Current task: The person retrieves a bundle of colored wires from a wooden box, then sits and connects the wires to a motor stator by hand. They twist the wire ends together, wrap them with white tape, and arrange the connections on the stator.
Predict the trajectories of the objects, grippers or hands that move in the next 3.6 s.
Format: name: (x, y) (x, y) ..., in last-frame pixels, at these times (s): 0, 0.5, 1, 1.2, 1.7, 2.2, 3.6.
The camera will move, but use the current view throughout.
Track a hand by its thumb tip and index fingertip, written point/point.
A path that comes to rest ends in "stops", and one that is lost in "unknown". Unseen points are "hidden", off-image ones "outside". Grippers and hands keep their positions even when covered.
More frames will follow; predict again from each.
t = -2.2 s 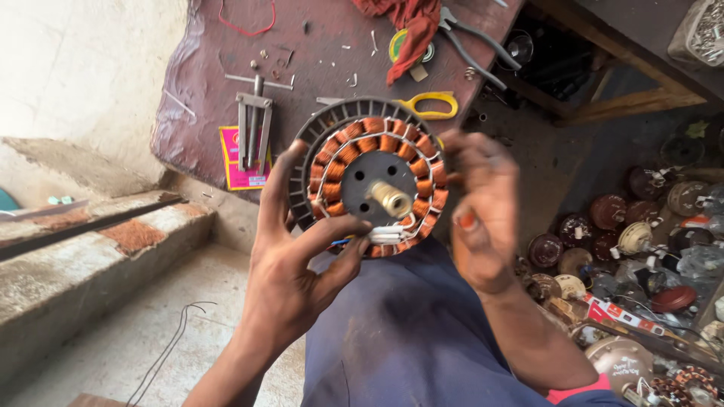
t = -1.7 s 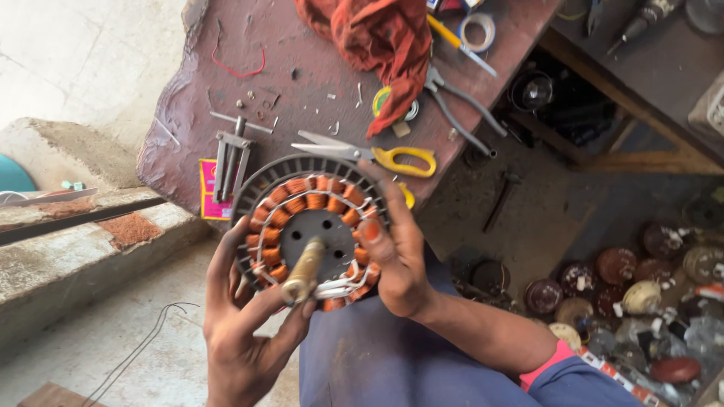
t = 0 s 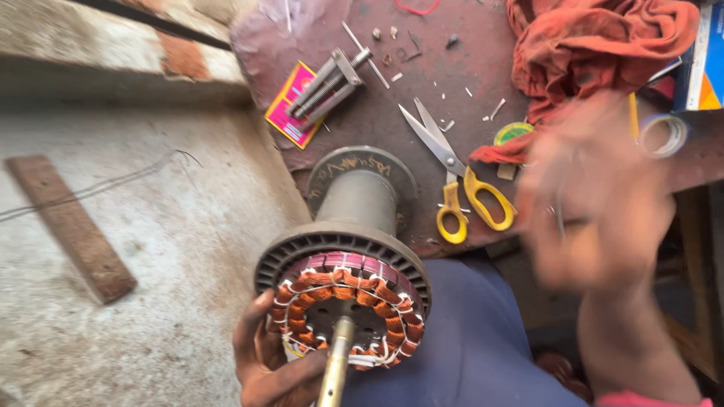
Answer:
copper-wound motor stator with shaft and leads: (347, 314) (332, 277) (351, 254) (368, 240) (391, 260) (393, 275) (377, 236)
grey plastic spool: (354, 220) (354, 194) (345, 172) (338, 161) (334, 208) (340, 207) (362, 156)
red cloth rag: (594, 51) (641, 50) (691, 50) (691, 50) hidden hidden hidden
left hand: (337, 339)/(324, 333) (334, 331)/(322, 317) (346, 327)/(332, 297) (359, 310)/(348, 288) (404, 298)/(406, 288) (393, 304)/(398, 293) (337, 228)/(329, 146)

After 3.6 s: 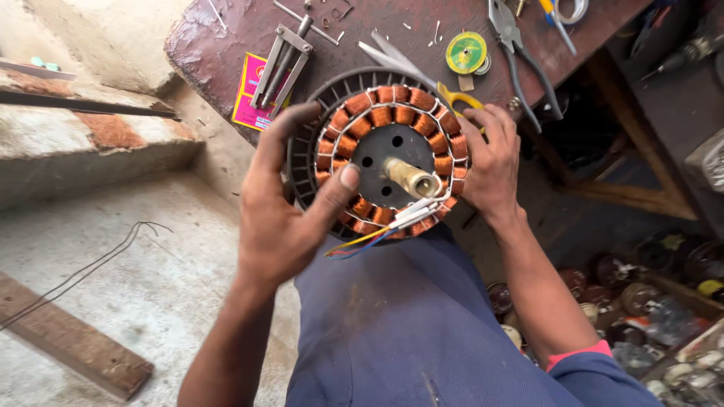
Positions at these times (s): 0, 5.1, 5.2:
grey plastic spool: (351, 93) hidden (345, 70)

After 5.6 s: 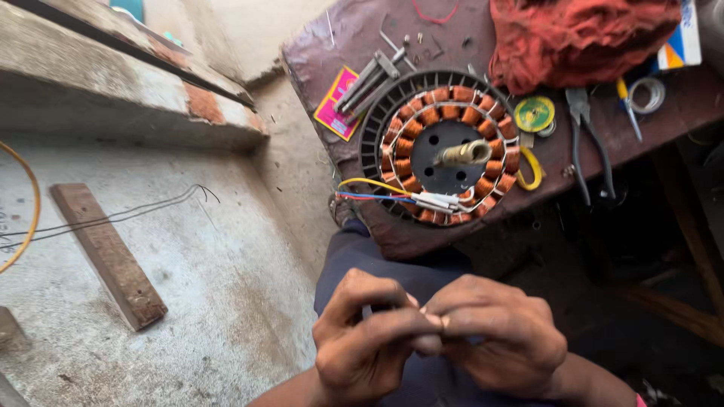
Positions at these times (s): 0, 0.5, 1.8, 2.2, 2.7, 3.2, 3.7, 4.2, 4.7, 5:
copper-wound motor stator with shaft and leads: (450, 155) (446, 158) (424, 158) (426, 153) (425, 151) (424, 148) (425, 148) (410, 160) stops
left hand: (428, 327)/(415, 312) (398, 206)/(400, 190) (322, 213)/(311, 200) (307, 237)/(303, 225) (313, 246)/(303, 230) (314, 248)/(306, 235) (310, 257)/(306, 241) (339, 259)/(316, 237) (341, 243)/(322, 229) (336, 240)/(318, 231)
right hand: (422, 338)/(441, 311) (449, 277)/(462, 262) (332, 232)/(312, 208) (338, 227)/(318, 216) (347, 228)/(323, 215) (337, 232)/(328, 224) (336, 243)/(331, 242) (335, 244)/(330, 232) (341, 250)/(346, 235) (351, 255)/(346, 239)

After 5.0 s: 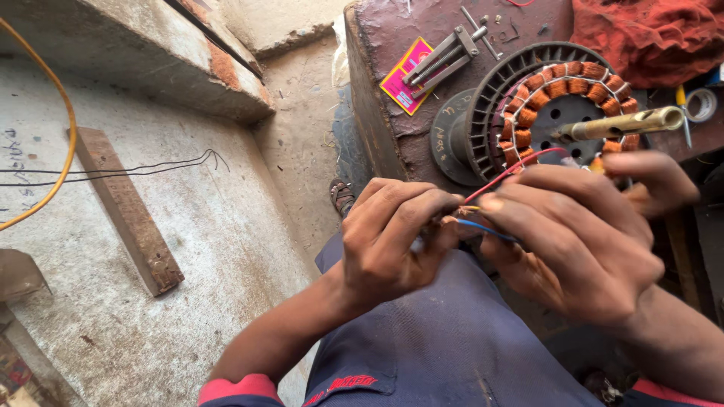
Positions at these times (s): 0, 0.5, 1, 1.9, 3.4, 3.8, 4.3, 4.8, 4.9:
thin black test wire: (119, 170) (119, 170) (160, 187) (238, 220) (242, 163) (229, 161) (228, 165) (222, 167) (221, 167)
thin black test wire: (119, 175) (119, 175) (159, 192) (241, 225) (278, 222) (270, 222) (267, 223) stops
left hand: (456, 208)/(450, 195) (243, 155)/(204, 154) (195, 139)/(230, 125) (375, 202)/(382, 192) (399, 187)/(398, 171) (387, 190)/(385, 180) (383, 202)/(380, 191) (387, 185)/(384, 177) (388, 187)/(386, 179)
right hand: (484, 224)/(499, 204) (425, 347)/(416, 313) (258, 169)/(260, 179) (336, 197)/(331, 177) (436, 172)/(428, 171) (438, 178)/(429, 178) (436, 182)/(428, 180) stops

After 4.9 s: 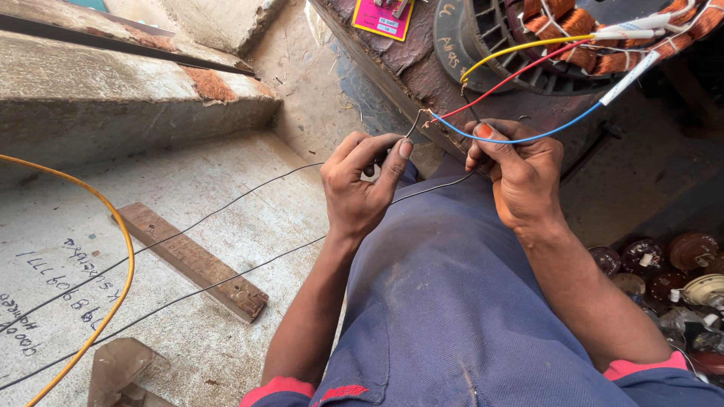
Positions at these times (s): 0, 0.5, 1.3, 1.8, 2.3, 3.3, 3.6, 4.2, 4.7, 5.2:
copper-wound motor stator with shaft and leads: (622, 23) (622, 23) (622, 23) (622, 23) outside outside outside outside outside outside
grey plastic spool: (498, 34) (498, 34) (498, 34) (498, 34) (498, 34) (498, 34) (498, 34) outside outside outside
thin black test wire: (221, 208) (192, 213) (143, 227) (177, 188) (203, 158) (203, 158) (203, 158) (203, 158) (203, 158) hidden
thin black test wire: (283, 254) (241, 279) (225, 275) (218, 211) (211, 144) (211, 144) (211, 144) (211, 144) (211, 144) hidden
left hand: (412, 136)/(407, 128) (409, 56)/(402, 42) (408, 16)/(399, 2) (424, 140)/(399, 114) (574, 112)/(575, 93) (570, 83)/(582, 40) (569, 80)/(586, 36) (586, 80)/(592, 34) (569, 83)/(579, 41) (487, 95)/(502, 44)
right hand: (472, 109)/(461, 110) (467, 102)/(456, 100) (431, 130)/(428, 128) (570, 131)/(578, 123) (630, 82)/(667, 48) (615, 70)/(641, 19) (636, 46)/(637, 20) (704, 143)/(716, 121) outside (701, 303)/(661, 286)

